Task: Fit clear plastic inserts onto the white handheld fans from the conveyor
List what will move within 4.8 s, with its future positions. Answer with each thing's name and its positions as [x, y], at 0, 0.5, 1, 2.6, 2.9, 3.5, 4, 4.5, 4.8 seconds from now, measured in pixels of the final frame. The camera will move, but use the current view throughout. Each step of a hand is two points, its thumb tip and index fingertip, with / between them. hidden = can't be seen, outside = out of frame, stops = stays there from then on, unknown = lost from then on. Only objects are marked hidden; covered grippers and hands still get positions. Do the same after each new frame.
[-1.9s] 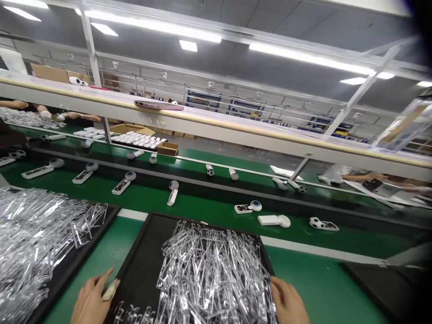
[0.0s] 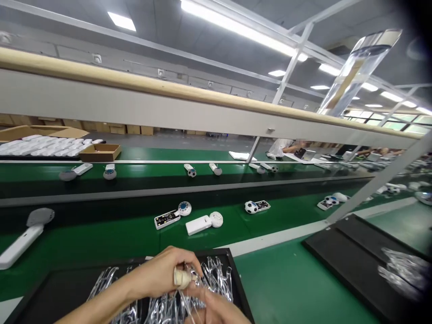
white handheld fan with blue center: [173, 215] [169, 217] [155, 250] [55, 219] outside stops
white handheld fan with blue center: [205, 222] [205, 222] [205, 222] [205, 222] [102, 234] hidden hidden hidden hidden
left hand: [192, 284]/[199, 273] [183, 209]/[179, 206] [161, 210]/[157, 206] [103, 208]/[97, 204] [152, 237]/[155, 217] [59, 242]/[84, 217] [31, 305]/[63, 290] outside/[58, 296] outside/[92, 318]

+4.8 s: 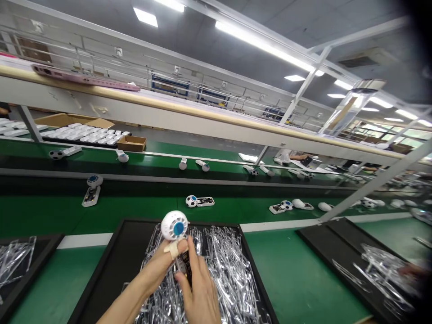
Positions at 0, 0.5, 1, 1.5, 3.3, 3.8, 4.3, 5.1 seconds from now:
white handheld fan with blue center: [178, 241] [189, 253] [159, 190] [158, 186] [158, 186] hidden hidden hidden
soccer-ball pattern handheld fan: [200, 202] [200, 202] [200, 202] [190, 199] [152, 200] [108, 204] stops
soccer-ball pattern handheld fan: [281, 207] [281, 207] [281, 207] [281, 207] [281, 207] [259, 208] [257, 207] [210, 233]
clear plastic insert: [185, 263] [200, 258] [158, 197] [147, 196] hidden hidden hidden hidden
clear plastic insert: hidden hidden hidden [218, 245] [149, 210] [108, 211] stops
clear plastic insert: hidden hidden hidden hidden hidden hidden [235, 257] [208, 257]
left hand: [183, 235]/[185, 231] [198, 253]/[192, 248] [163, 190]/[155, 187] [189, 196]/[180, 190] [181, 192]/[177, 189] [250, 206]/[246, 204] [259, 201]/[247, 190] [237, 228]/[230, 226]
right hand: [180, 271]/[188, 243] [210, 240]/[198, 259] [236, 246]/[235, 243] [224, 233]/[224, 221] [229, 271]/[229, 255] unknown

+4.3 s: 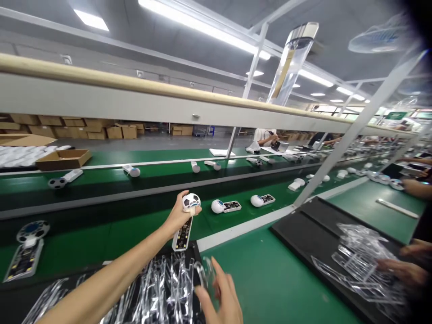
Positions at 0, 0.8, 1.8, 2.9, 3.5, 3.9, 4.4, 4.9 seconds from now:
soccer-ball pattern handheld fan: [186, 221] [122, 280] [88, 224] stops
white handheld fan with blue center: [225, 206] [225, 206] [225, 206] [53, 288] outside outside [106, 226] [87, 228]
white handheld fan with blue center: [263, 200] [263, 200] [263, 200] [263, 200] [263, 200] [263, 200] [263, 200] [188, 218]
clear plastic insert: [205, 277] [166, 292] [89, 232] stops
clear plastic insert: hidden hidden hidden [103, 291] outside outside [104, 238] [86, 237]
left hand: [199, 207]/[189, 193] [92, 298]/[118, 276] [138, 210]/[134, 206] [114, 234]/[121, 234] [80, 319]/[113, 294] outside [125, 215]/[118, 213] [189, 222]/[181, 212]
right hand: [200, 275]/[207, 252] outside/[123, 282] [183, 290]/[180, 286] [127, 288]/[133, 253] outside/[125, 301] outside [177, 284]/[180, 271] [205, 267]/[204, 255]

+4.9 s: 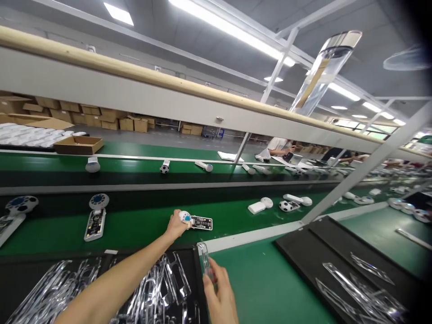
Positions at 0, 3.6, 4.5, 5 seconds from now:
white handheld fan with blue center: [196, 221] [37, 221] stops
white handheld fan with blue center: [261, 205] [213, 225] hidden hidden
clear plastic insert: [205, 261] [38, 230] stops
left hand: [194, 224]/[187, 213] [207, 236]/[211, 219] outside/[19, 275] outside/[5, 297]

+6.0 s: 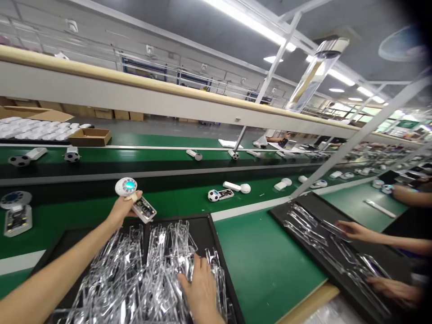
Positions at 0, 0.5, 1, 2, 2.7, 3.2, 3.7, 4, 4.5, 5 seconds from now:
white handheld fan with blue center: [135, 199] [92, 198] stops
soccer-ball pattern handheld fan: [220, 194] [220, 194] [210, 198] [180, 234] [149, 196] [123, 202] stops
white handheld fan with blue center: [237, 187] [237, 187] [237, 187] [237, 187] [237, 187] [201, 193] [193, 209] [175, 233] [178, 226] [170, 251]
clear plastic insert: [144, 210] [98, 205] stops
clear plastic insert: hidden hidden [207, 239] [193, 246] [151, 203] [122, 209] stops
clear plastic insert: hidden hidden hidden hidden hidden hidden [209, 228] [184, 239] [187, 239] [192, 251]
left hand: [143, 195]/[140, 198] [192, 188]/[184, 186] [218, 191]/[209, 185] [197, 226]/[192, 224] [164, 187]/[156, 185] [215, 201]/[210, 190] [177, 178]/[196, 184] [154, 194]/[181, 199] [154, 208]/[181, 208] [190, 254]/[182, 228]

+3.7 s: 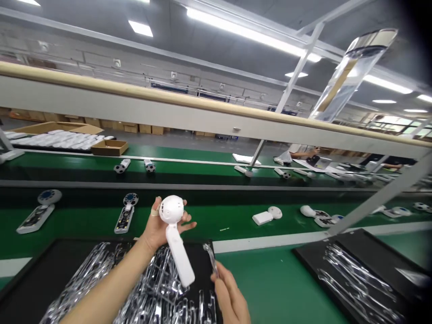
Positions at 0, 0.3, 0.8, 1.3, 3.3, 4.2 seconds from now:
white handheld fan with blue center: [175, 236] [141, 269] [157, 255] [148, 288] [104, 214] [104, 214]
white handheld fan with blue center: [267, 215] [267, 215] [267, 215] [267, 215] [256, 230] [148, 291]
clear plastic insert: [211, 258] [177, 268] [181, 268] [185, 287] [105, 221] [105, 221]
clear plastic insert: hidden hidden hidden hidden [238, 260] [183, 285]
left hand: [161, 195]/[185, 204] [124, 212]/[151, 223] [111, 233]/[152, 235] [143, 314]/[150, 264] [222, 208]/[223, 204] [180, 251]/[185, 247]
right hand: [213, 271]/[205, 256] [150, 292]/[156, 254] [143, 300]/[160, 260] [186, 270]/[168, 291] [240, 267]/[239, 249] [207, 266]/[194, 260]

